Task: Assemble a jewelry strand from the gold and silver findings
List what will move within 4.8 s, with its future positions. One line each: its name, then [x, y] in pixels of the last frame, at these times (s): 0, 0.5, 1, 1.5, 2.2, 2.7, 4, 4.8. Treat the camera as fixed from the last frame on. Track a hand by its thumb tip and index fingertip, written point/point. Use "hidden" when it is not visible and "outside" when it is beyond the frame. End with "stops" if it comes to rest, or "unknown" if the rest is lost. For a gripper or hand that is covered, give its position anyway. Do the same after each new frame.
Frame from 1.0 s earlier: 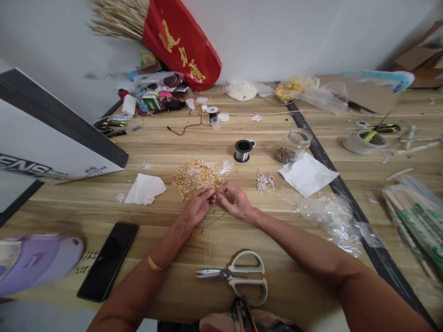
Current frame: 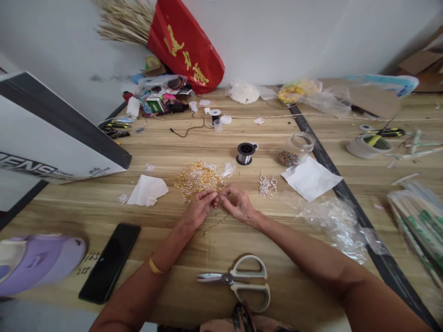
right hand: [221, 199]/[222, 199] [222, 197]/[222, 199] [221, 198]/[222, 200] [221, 198]/[221, 199] [224, 195]/[221, 197] [223, 198]/[221, 197] [226, 189]/[225, 190] [225, 190]/[224, 191]

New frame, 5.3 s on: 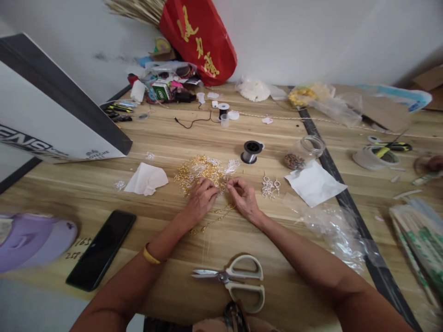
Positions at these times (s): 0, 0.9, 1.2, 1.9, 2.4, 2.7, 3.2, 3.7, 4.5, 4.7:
left hand: [218, 193]/[222, 195] [215, 191]/[219, 193] [221, 194]/[222, 195] [218, 193]/[219, 195] [215, 192]/[217, 193] [209, 188]/[216, 188] [207, 188]/[214, 187] [202, 187]/[209, 190] [207, 188]/[208, 190] [207, 188]/[208, 189]

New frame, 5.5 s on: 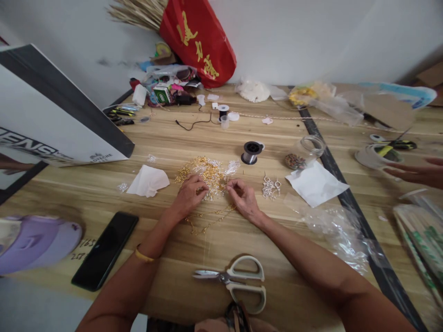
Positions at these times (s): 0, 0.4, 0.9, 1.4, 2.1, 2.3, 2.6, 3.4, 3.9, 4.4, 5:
left hand: [208, 189]/[209, 191] [208, 193]/[210, 195] [209, 192]/[210, 196] [210, 193]/[211, 196] [216, 189]/[214, 191] [216, 189]/[215, 190] [218, 191]/[217, 192] stops

